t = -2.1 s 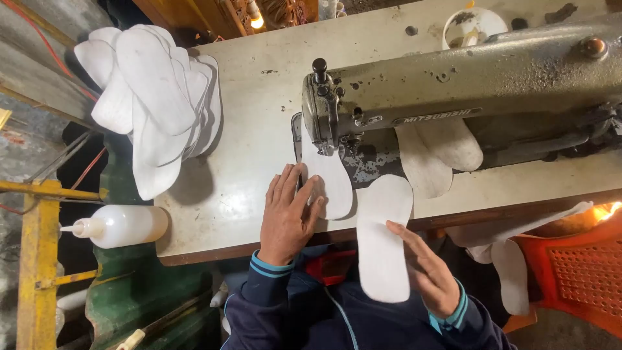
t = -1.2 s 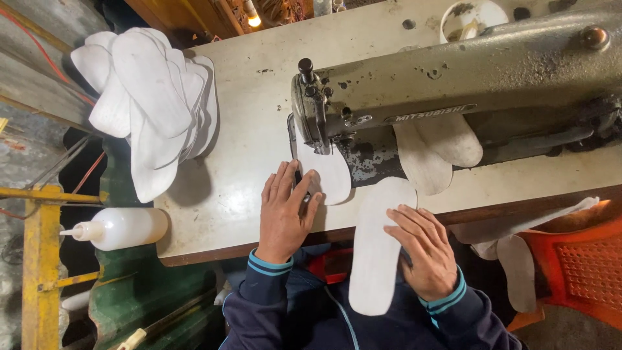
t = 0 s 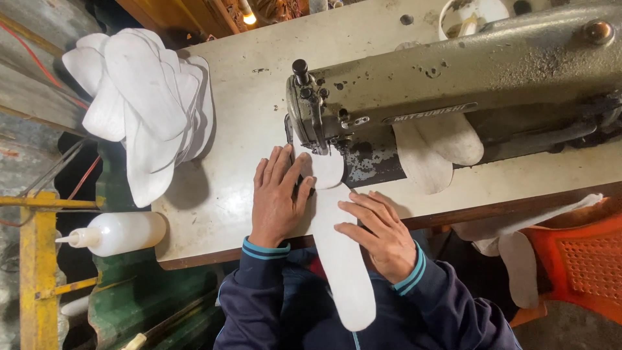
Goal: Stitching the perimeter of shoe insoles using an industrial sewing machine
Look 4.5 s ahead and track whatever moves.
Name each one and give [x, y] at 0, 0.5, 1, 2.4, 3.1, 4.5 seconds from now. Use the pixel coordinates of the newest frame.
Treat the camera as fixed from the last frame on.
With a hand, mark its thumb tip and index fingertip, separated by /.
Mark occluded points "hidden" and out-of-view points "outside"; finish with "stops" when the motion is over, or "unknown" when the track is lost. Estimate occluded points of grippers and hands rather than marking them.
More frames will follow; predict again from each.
white fabric insole: [315, 132] [312, 126] [307, 120] [284, 104] [273, 94] [262, 126]
white fabric insole: [341, 255] [332, 247] [326, 240] [320, 222] [322, 217] [317, 189]
left hand: [313, 179]/[306, 158] [312, 178]/[308, 160] [313, 178]/[306, 155] [299, 170]/[301, 152] [302, 158]/[295, 144] [253, 153]/[241, 140]
right hand: [348, 229]/[338, 226] [341, 221]/[331, 216] [335, 210]/[326, 207] [335, 194]/[323, 188] [337, 194]/[324, 183] [334, 207]/[320, 197]

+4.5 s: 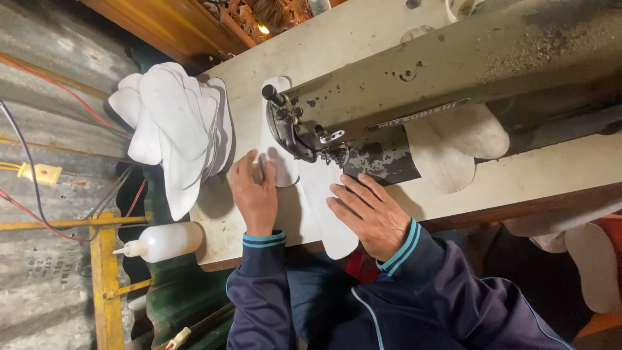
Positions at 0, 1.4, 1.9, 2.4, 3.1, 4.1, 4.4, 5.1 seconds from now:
white fabric insole: [279, 133] [172, 142] stops
white fabric insole: [326, 194] [322, 172] [319, 163] [315, 158] [312, 149] [314, 128] [312, 124] [297, 127]
left hand: [267, 162]/[255, 151] [282, 179]/[271, 161] [319, 186]/[307, 166] [322, 191]/[310, 167] [324, 194]/[311, 169] [312, 172]/[311, 154] [311, 172]/[313, 161] [313, 172]/[314, 156]
right hand: [344, 212]/[329, 202] [336, 225]/[322, 197] [346, 209]/[339, 206] [336, 211]/[331, 198] [335, 201]/[339, 181] [326, 210]/[334, 176] stops

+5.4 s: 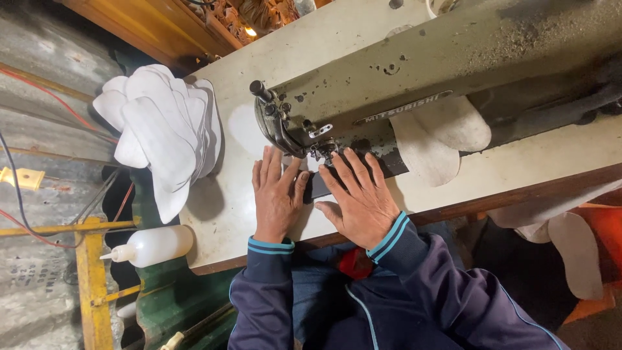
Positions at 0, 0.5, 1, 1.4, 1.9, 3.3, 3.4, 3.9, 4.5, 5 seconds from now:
white fabric insole: [274, 137] [269, 170] [282, 201] [300, 209] [313, 204] [316, 179] [314, 178] [310, 171] [310, 161] [306, 154]
left hand: [304, 175]/[301, 157] [307, 182]/[302, 164] [308, 197]/[300, 179] [318, 222]/[310, 196] [339, 245]/[329, 220] [320, 214]/[313, 191] [319, 212]/[313, 188] [312, 207]/[304, 184] [319, 209]/[306, 185] [313, 206]/[303, 183]
right hand: [314, 206]/[321, 169] [314, 206]/[323, 169] [316, 205]/[323, 170] [320, 201]/[324, 172] [333, 192]/[328, 173] [341, 192]/[334, 174] [340, 191]/[334, 174] [337, 192]/[334, 179] stops

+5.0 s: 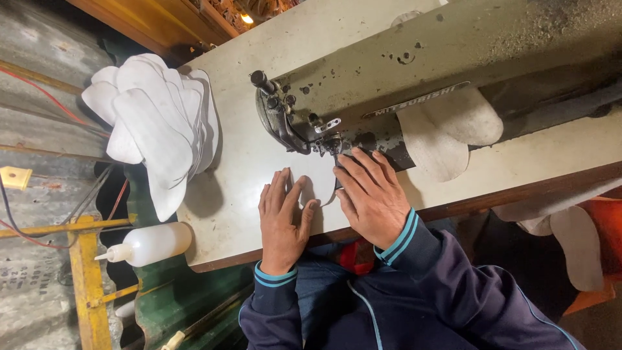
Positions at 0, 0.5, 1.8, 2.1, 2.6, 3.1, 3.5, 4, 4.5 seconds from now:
white fabric insole: [307, 149] [303, 141] [295, 126] [293, 124] [279, 133] [275, 140] [272, 149] [272, 173] [282, 188]
left hand: [314, 202]/[304, 179] [306, 182]/[301, 168] [299, 171]/[303, 150] [301, 169]/[303, 151] [306, 169]/[301, 149] [308, 173]/[302, 156] [308, 175]/[297, 157] [309, 183]/[303, 167] [311, 191]/[305, 176]
right hand: [338, 190]/[335, 170] [336, 191]/[331, 173] [323, 200]/[329, 172] stops

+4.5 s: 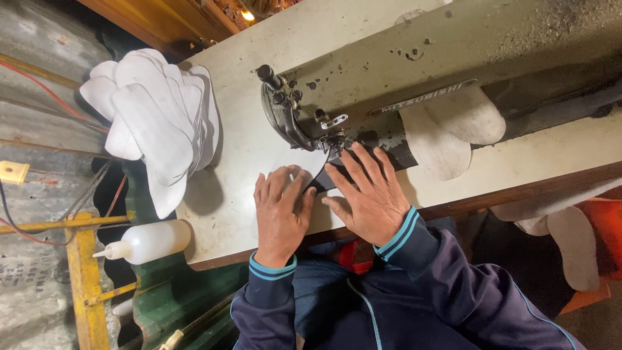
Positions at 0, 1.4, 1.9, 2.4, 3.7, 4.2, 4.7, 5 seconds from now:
white fabric insole: [284, 187] [319, 192] [319, 188] [325, 174] [328, 159] [328, 154] [307, 142] [294, 142]
white fabric insole: [573, 248] [573, 248] [573, 248] [573, 248] [573, 248] [597, 246] outside [514, 243]
left hand: [313, 190]/[307, 175] [338, 234]/[326, 207] [341, 233]/[329, 204] [342, 228]/[330, 200] [337, 203]/[324, 177] [331, 195]/[322, 171] [315, 189]/[309, 167] [306, 186]/[296, 160]
right hand: [322, 200]/[328, 169] [343, 191]/[335, 172] [362, 234]/[354, 212] [422, 254]/[435, 231] unknown

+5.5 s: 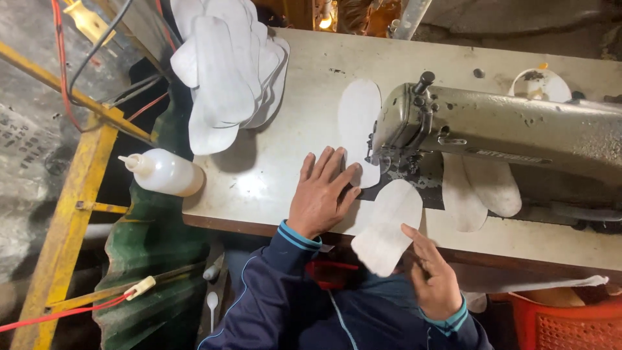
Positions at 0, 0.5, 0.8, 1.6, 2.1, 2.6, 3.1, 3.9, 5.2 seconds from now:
white fabric insole: [360, 133] [361, 125] [363, 120] [367, 103] [361, 94] [333, 117] [335, 123] [235, 64] [235, 64]
white fabric insole: [388, 228] [393, 243] [382, 245] [360, 212] [359, 203] [366, 194] [374, 185] [382, 169] [375, 149]
left hand: [357, 188]/[356, 167] [356, 180]/[355, 156] [355, 173]/[356, 150] [353, 156]/[360, 133] [357, 146]/[350, 126] [316, 151]/[315, 134] [332, 154]/[323, 126] [284, 116]/[267, 88] [367, 188]/[364, 161]
right hand: [415, 262]/[406, 230] [424, 243]/[408, 232] [404, 236]/[392, 230] [382, 202]/[373, 196] [379, 206]/[372, 186] [385, 209]/[379, 190] [389, 209]/[383, 187] [392, 208]/[387, 186] [384, 208]/[383, 191]

